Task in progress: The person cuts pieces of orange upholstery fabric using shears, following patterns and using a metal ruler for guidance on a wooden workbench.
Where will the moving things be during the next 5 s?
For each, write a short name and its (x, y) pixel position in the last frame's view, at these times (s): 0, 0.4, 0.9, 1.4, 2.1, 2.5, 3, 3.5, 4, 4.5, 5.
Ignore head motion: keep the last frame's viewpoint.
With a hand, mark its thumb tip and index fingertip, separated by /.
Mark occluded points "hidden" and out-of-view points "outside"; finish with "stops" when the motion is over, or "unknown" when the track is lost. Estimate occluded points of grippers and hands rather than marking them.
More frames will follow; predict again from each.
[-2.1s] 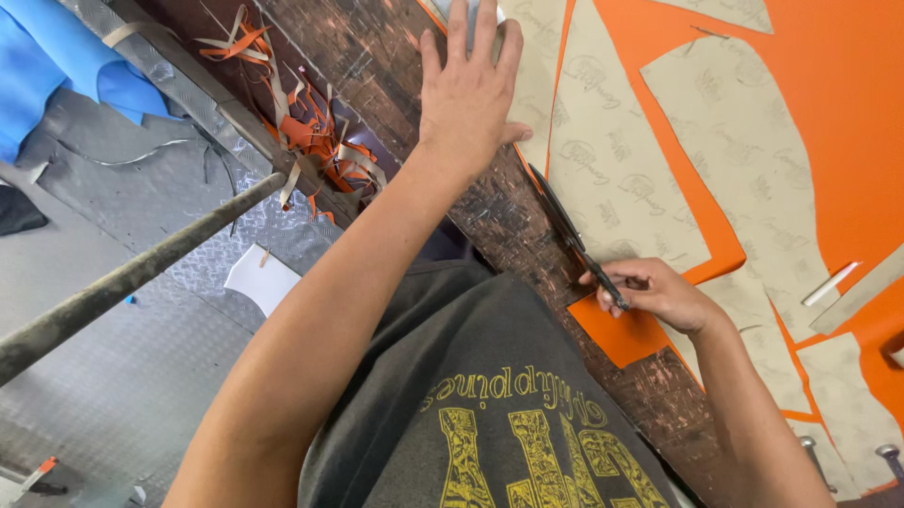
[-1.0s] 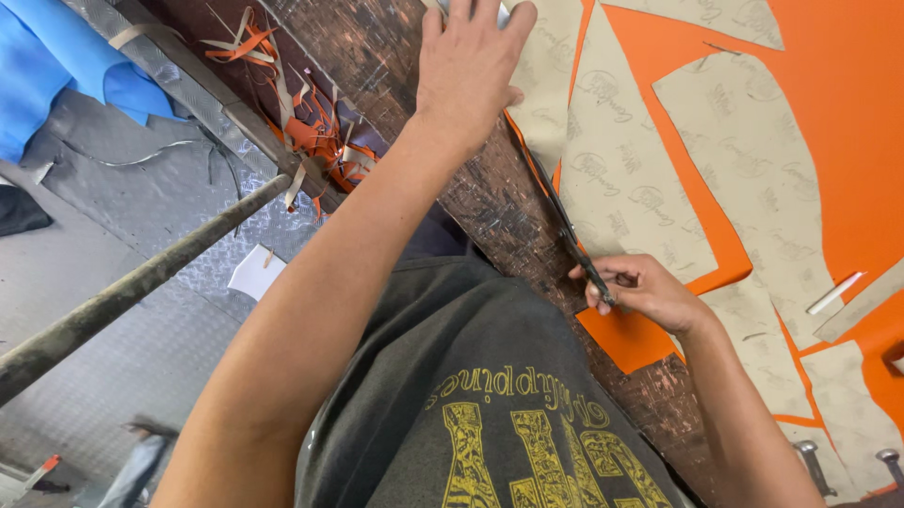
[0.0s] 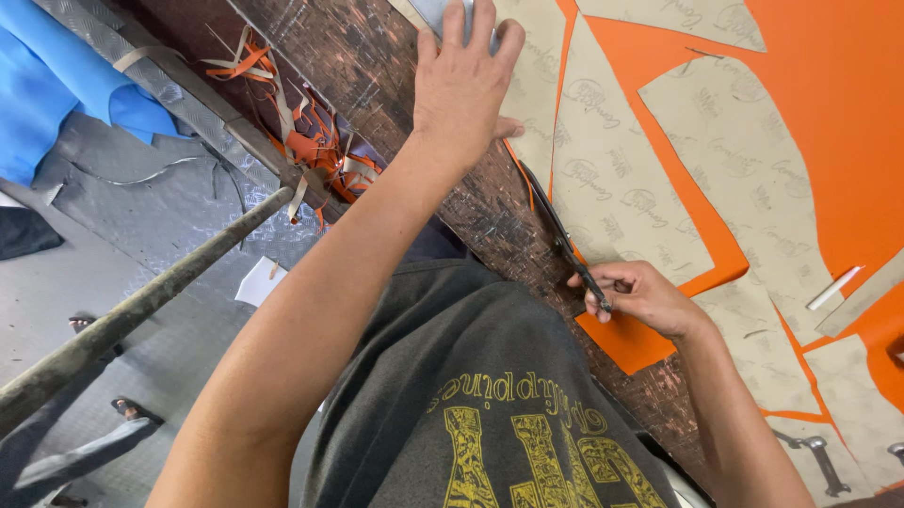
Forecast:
large black shears: (565, 243) (557, 231) (554, 221) (556, 216) (549, 208) (548, 205) (547, 205) (545, 201) (547, 194) (544, 182) (538, 175)
thin orange fabric strip: (523, 174) (523, 174) (523, 174) (523, 174) (523, 174) (523, 174) (523, 174) (511, 183) (512, 186) (511, 189) (510, 196)
left hand: (510, 127)/(503, 32) (510, 131)/(505, 35) (487, 87)/outside (460, 68)/outside (457, 85)/outside (461, 94)/(425, 18) (491, 167)/(490, 155) (503, 169)/(505, 177) (504, 182)/(505, 190) (507, 196)/(506, 205) (507, 201)/(507, 207)
right hand: (594, 298)/(574, 286) (585, 288)/(566, 276) (584, 278)/(562, 265) (579, 273)/(563, 263) (580, 265)/(562, 256) (583, 257)/(561, 246) (581, 258)/(563, 248) (585, 258)/(564, 247) (588, 245)/(568, 241) (595, 235)/(572, 231) (593, 227)/(565, 222)

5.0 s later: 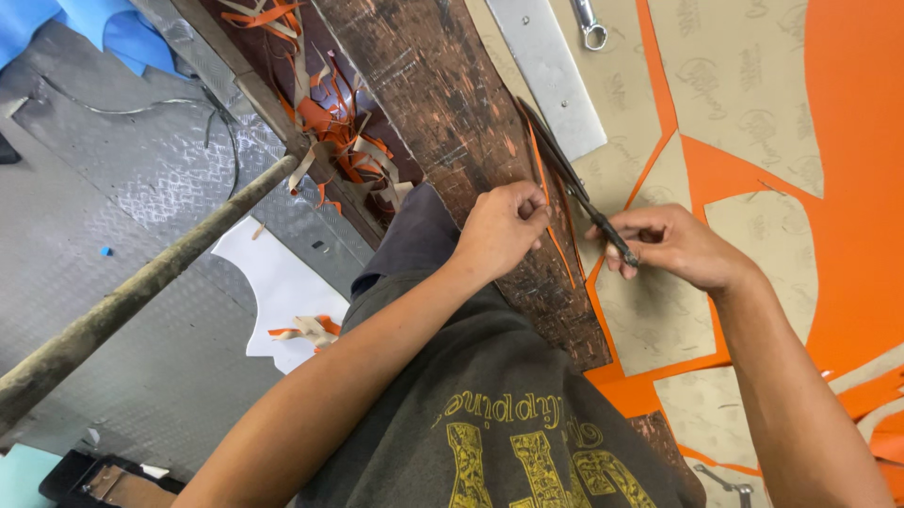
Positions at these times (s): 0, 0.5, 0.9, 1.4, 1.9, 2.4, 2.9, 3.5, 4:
large black shears: (576, 189) (571, 188) (566, 202) (791, 212) (885, 348) outside outside (873, 474) (879, 463)
flat metal ruler plate: (545, 68) (545, 68) (545, 68) (545, 68) (584, 42) (607, 84) (684, 280) (696, 284) (696, 284)
thin orange fabric strip: (544, 205) (544, 209) (530, 234) hidden hidden hidden hidden hidden hidden
left hand: (545, 213)/(542, 218) (546, 219)/(544, 221) (520, 240)/(513, 241) (273, 92)/(278, 71) (551, 39)/(611, 15) (616, 65)/(630, 66) (700, 286)/(708, 293) (635, 269)/(653, 262) (532, 25)/outside
right hand: (623, 253)/(594, 242) (619, 248)/(592, 238) (606, 256)/(591, 256) (675, 275)/(665, 253) (650, 346)/(643, 324) (639, 434)/(641, 412) (619, 435)/(635, 419) (709, 370)/(720, 371) (722, 377)/(738, 381)

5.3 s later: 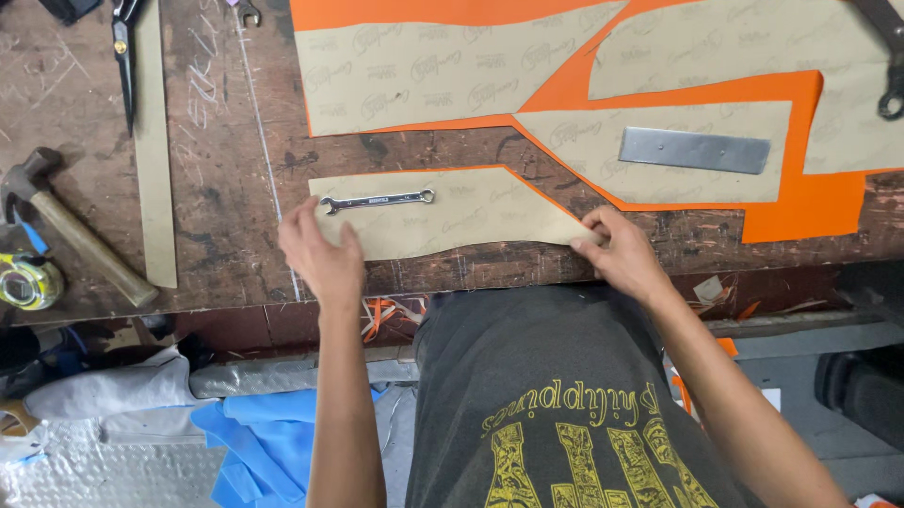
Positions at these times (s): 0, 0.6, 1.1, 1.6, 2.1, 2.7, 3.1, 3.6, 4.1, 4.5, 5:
tapered beige pattern with orange fabric piece: (438, 212) (442, 212) (444, 209) (443, 209) (444, 210) (444, 209) (442, 207) (441, 208) (427, 208) (421, 205) (424, 212)
left hand: (349, 223)/(315, 192) (466, 233)/(455, 186) (452, 186)/(441, 165) (453, 172)/(448, 166) (457, 179)/(462, 166) (456, 175)/(458, 166) (481, 195)/(483, 175) (496, 220)/(500, 198) (469, 218)/(468, 197) (381, 234)/(367, 220) (467, 210)/(468, 195)
right hand: (576, 244)/(586, 234) (594, 229)/(597, 232) (592, 228)/(595, 227) (587, 236)/(593, 228) (599, 236)/(599, 233) (607, 236)/(607, 231) (598, 235)/(601, 227) (585, 228)/(588, 221) (575, 239)/(566, 219) (577, 241)/(566, 217) (722, 239)/(724, 222)

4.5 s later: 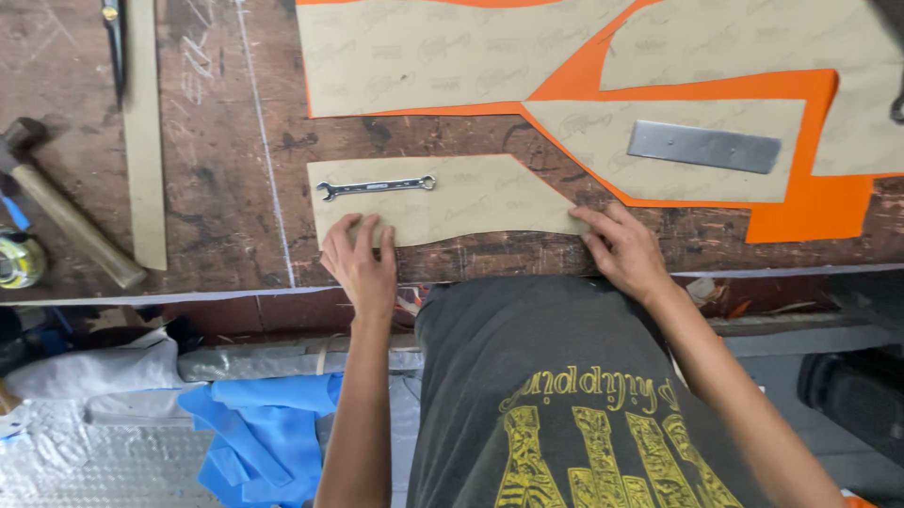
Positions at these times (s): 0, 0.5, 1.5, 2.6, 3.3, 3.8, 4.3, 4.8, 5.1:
rectangular orange fabric offcut: (805, 223) (805, 223) (805, 223) (805, 223) (805, 223) (805, 223) (805, 223) (854, 240) (838, 239)
left hand: (390, 228)/(376, 214) (480, 205)/(482, 190) (629, 230)/(623, 207) (640, 197)/(588, 175) (555, 211)/(526, 199) (607, 217)/(595, 197) (706, 249)/(667, 233) (801, 244)/(782, 241) (833, 250)/(838, 253)
right hand: (588, 238)/(577, 213) (733, 238)/(735, 221) (888, 65)/(888, 52) (732, 137)/(744, 119) (746, 127)/(755, 107) (875, 81)/(876, 76) (871, 139)/(894, 100) (888, 135)/outside outside

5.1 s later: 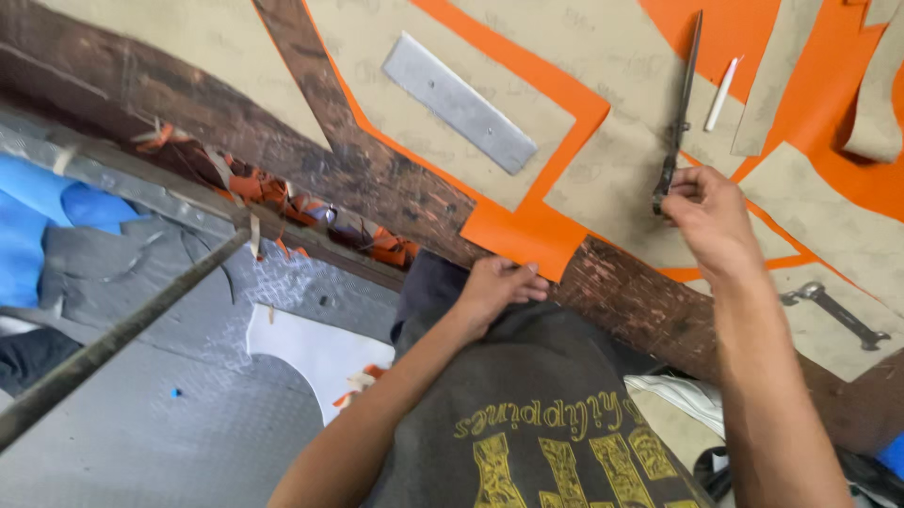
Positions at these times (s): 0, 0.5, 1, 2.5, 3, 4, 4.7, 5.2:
large black shears: (679, 127) (668, 292) (643, 260) (577, 225) (553, 213) (535, 197) (502, 183) (483, 168)
rectangular orange fabric offcut: (516, 244) (521, 210) (539, 229) (546, 233) (549, 243) (559, 255) (569, 266) (558, 263)
left hand: (533, 266)/(541, 274) (546, 247)/(552, 255) (562, 259)/(566, 266) (571, 271)/(573, 280) (578, 280)/(583, 280) (584, 289)/(587, 288) (592, 296)/(593, 298) (574, 299)/(575, 302)
right hand: (661, 203)/(662, 185) (729, 328)/(708, 326) (694, 291)/(670, 281) (633, 257)/(615, 256) (614, 247)/(593, 245) (603, 232)/(578, 230) (573, 216)/(551, 216) (549, 201)/(528, 204)

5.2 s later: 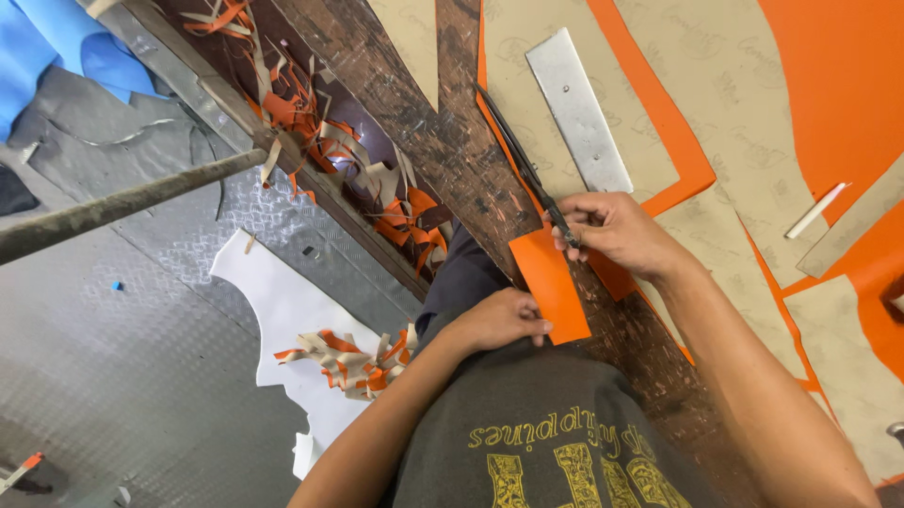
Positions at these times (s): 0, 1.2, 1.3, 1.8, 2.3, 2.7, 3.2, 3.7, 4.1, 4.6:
large black shears: (530, 174) (486, 135) (484, 138) (479, 126) (476, 97) (478, 75) (485, 38) outside outside outside
left hand: (547, 325)/(545, 327) (465, 43)/(457, 52) (464, 38)/(461, 47) (455, 38)/(455, 51) (452, 53)/(452, 61) (448, 56)/(445, 62) (444, 52)/(440, 61) (436, 51)/(433, 58) (427, 60)/(423, 64) (410, 62)/(407, 71)
right hand: (567, 226)/(545, 221) (486, 204)/(478, 189) (481, 201)/(474, 186) (481, 188)/(473, 174) (483, 161)/(473, 148) (481, 137)/(471, 128) (481, 105)/(471, 97) (484, 72)/(472, 61) (488, 37)/(474, 29) (482, 20)/(469, 13)

